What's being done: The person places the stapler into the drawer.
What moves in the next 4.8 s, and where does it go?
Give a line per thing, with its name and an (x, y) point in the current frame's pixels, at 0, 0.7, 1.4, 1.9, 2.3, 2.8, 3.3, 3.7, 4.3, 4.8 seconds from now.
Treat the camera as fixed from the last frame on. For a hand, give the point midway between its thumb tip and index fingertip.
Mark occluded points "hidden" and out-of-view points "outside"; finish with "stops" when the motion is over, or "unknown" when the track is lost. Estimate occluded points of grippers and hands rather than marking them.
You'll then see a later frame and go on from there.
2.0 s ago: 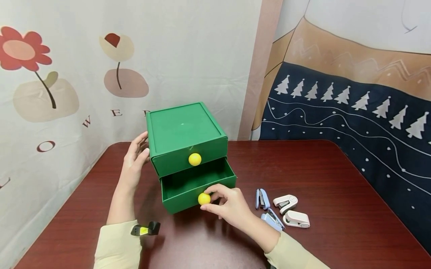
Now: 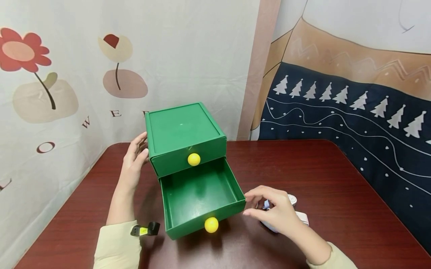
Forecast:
light blue mini stapler: (266, 204) (266, 204) (266, 204) (261, 199) (262, 198) (262, 188) (254, 177) (235, 178) (222, 183) (220, 191)
right hand: (240, 207) (254, 190) (254, 196) (254, 198) (254, 197) (255, 188) (248, 177) (230, 178) (213, 185) (211, 192)

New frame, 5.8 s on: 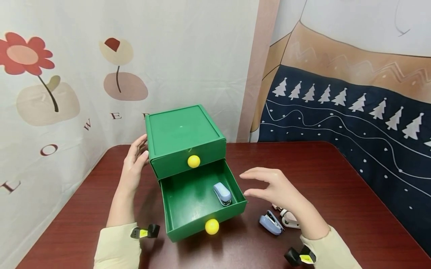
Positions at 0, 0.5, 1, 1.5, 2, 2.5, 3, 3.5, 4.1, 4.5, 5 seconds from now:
light blue mini stapler: (271, 223) (271, 223) (271, 223) (271, 223) (271, 223) (269, 216) (265, 203) (247, 186) (218, 185) (209, 191) (210, 195)
right hand: (237, 186) (252, 201) (259, 219) (262, 226) (262, 227) (259, 219) (255, 204) (237, 188) (208, 187) (199, 194) (200, 199)

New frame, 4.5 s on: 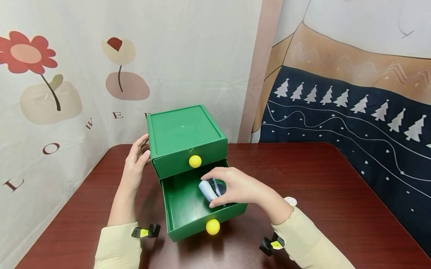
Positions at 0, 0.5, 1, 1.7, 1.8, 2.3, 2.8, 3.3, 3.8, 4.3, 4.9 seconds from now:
light blue mini stapler: (209, 191) (211, 194) (208, 199) stops
pale pink mini stapler: (293, 223) (293, 223) (293, 223) (293, 223) (293, 223) (293, 223) (293, 223) (295, 220) (296, 221) (294, 219) (284, 204)
right hand: (200, 194) (201, 199) (201, 197) (217, 192) (224, 191) (253, 192) (270, 206) (283, 218) (283, 220) (281, 216) (272, 201)

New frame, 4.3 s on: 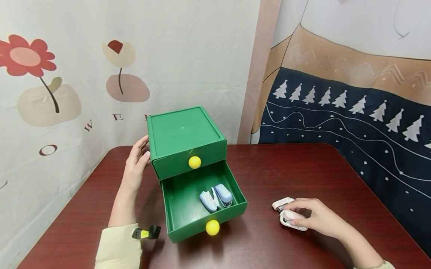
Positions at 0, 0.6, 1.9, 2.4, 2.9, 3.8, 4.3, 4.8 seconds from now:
pale pink mini stapler: (294, 220) (283, 205) (223, 186) (199, 195) (193, 200) (190, 207) stops
right hand: (281, 217) (272, 202) (213, 186) (187, 195) (179, 201) (178, 208) (186, 200) (202, 216)

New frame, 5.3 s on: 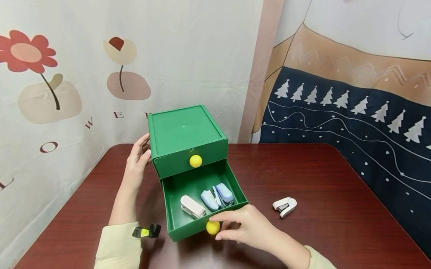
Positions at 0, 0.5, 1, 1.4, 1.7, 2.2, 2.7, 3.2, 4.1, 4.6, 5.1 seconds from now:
green drawer with yellow knob: (203, 222) (203, 222) (197, 204) (192, 190) (190, 181) stops
green drawer with yellow knob: hidden hidden hidden hidden (191, 196) (191, 196) (192, 195) (194, 200) (200, 217) stops
right hand: (208, 232) (205, 232) (197, 211) (192, 194) (190, 184) (196, 182) (192, 198) (194, 204) (203, 224) (228, 215) (261, 205)

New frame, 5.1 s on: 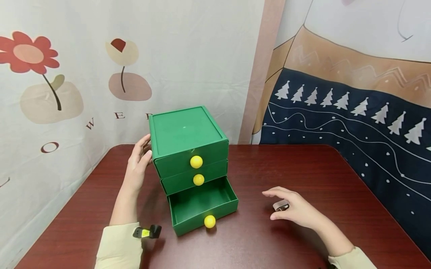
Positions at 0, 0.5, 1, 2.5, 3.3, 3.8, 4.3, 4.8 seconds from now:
white mini stapler: (282, 205) (282, 205) (285, 207) (243, 188) (219, 192) (216, 195) (215, 199) (219, 199)
right hand: (261, 206) (274, 207) (275, 208) (232, 190) (207, 193) (204, 197) stops

